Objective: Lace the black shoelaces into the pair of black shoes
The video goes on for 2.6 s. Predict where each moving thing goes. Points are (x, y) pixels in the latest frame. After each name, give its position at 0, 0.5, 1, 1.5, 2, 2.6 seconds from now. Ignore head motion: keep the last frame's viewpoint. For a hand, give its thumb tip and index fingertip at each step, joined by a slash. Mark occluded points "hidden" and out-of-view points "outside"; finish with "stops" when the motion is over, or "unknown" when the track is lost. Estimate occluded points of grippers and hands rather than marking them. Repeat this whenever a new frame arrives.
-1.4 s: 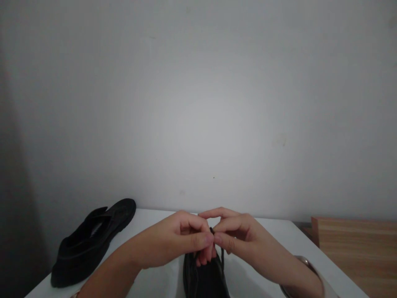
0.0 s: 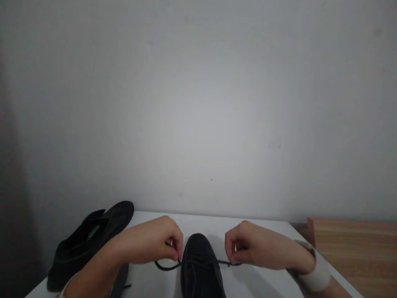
left hand: (171, 259)/(178, 265) (174, 276)/(182, 283) (176, 279)/(181, 282) (184, 284)/(199, 277) (201, 297)/(197, 286) (195, 288)/(196, 274)
right hand: (237, 264)/(234, 266) (226, 275)/(220, 275) (226, 279)/(222, 277) (227, 276)/(211, 270) (215, 284)/(206, 275) (209, 260)/(205, 264)

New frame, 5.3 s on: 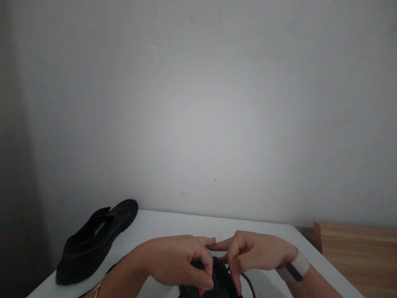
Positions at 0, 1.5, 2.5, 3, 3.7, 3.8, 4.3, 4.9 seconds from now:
black shoe: (218, 279) (204, 271) (204, 271) (204, 271) (204, 271) (204, 271) (205, 272) (207, 274)
black shoelace: (230, 268) (210, 251) (204, 246) (212, 252) (205, 259) (204, 259) (204, 258) hidden
left hand: (212, 289)/(200, 297) (221, 236)/(213, 245) (209, 219)/(209, 229) (202, 214)/(200, 215) (182, 264)/(188, 274) (183, 265)/(189, 275) (188, 265)/(202, 266) (195, 279)/(201, 274)
right hand: (233, 270)/(238, 296) (213, 238)/(214, 256) outside (223, 227)/(222, 224) (228, 266)/(219, 264) (228, 266)/(220, 264) (228, 272)/(212, 270) (214, 270)/(203, 272)

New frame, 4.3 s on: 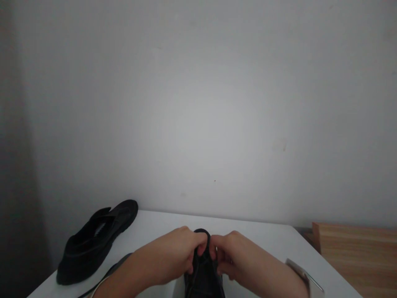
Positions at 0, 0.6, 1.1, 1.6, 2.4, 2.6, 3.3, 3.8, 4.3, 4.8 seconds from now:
black shoe: (205, 272) (207, 273) (211, 275) stops
black shoelace: (204, 258) hidden hidden (213, 243) (208, 252) (208, 255) (217, 256) (216, 258) (215, 262) (211, 258)
left hand: (188, 265)/(202, 266) (195, 279)/(201, 273) (194, 286)/(202, 269) (205, 272)/(210, 261) (212, 250)/(213, 235) (206, 262)/(209, 264) (215, 257)/(214, 261) (203, 264)/(215, 269) (202, 254)/(214, 252) (194, 267)/(200, 270)
right hand: (227, 272)/(212, 270) (214, 269)/(203, 272) (215, 257)/(206, 261) (214, 229)/(213, 239) (204, 244)/(207, 246) (205, 236)/(207, 237) (207, 235)/(205, 239) (217, 248)/(210, 254) (215, 256)/(213, 254) (228, 258)/(219, 263)

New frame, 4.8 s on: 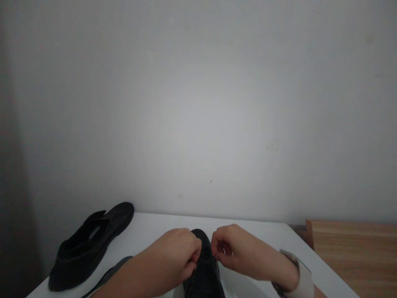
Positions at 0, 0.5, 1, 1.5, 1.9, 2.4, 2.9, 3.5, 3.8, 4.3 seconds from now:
black shoelace: (206, 257) (210, 256) (210, 257) (212, 257) (208, 264) (209, 257) (211, 259) (206, 266) (207, 265) (209, 264)
left hand: (189, 266)/(195, 269) (212, 250)/(209, 249) (209, 265)/(209, 258) (214, 260)/(212, 257) (214, 263)/(212, 265) (213, 259)/(208, 257) (203, 261)/(202, 263) (200, 272)/(196, 265) (196, 268)/(202, 268) (199, 263)/(205, 276)
right hand: (223, 257)/(214, 261) (220, 256)/(220, 263) (223, 256)/(222, 263) (217, 258)/(222, 262) (211, 247)/(216, 255) (210, 258)/(214, 256) (220, 265)/(220, 270) (218, 283)/(209, 283) (214, 263)/(205, 267) (207, 257)/(206, 266)

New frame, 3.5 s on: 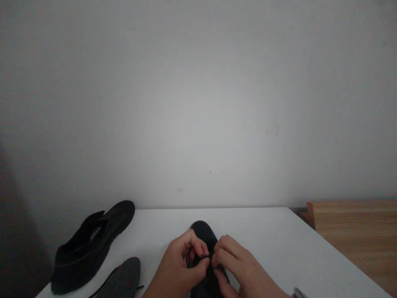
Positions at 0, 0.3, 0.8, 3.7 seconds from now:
left hand: (204, 264)/(199, 257) (199, 261)/(205, 261) (202, 255)/(208, 268) (193, 251)/(196, 259)
right hand: (222, 272)/(213, 274) (217, 255)/(209, 259) (210, 249)/(209, 258) unknown

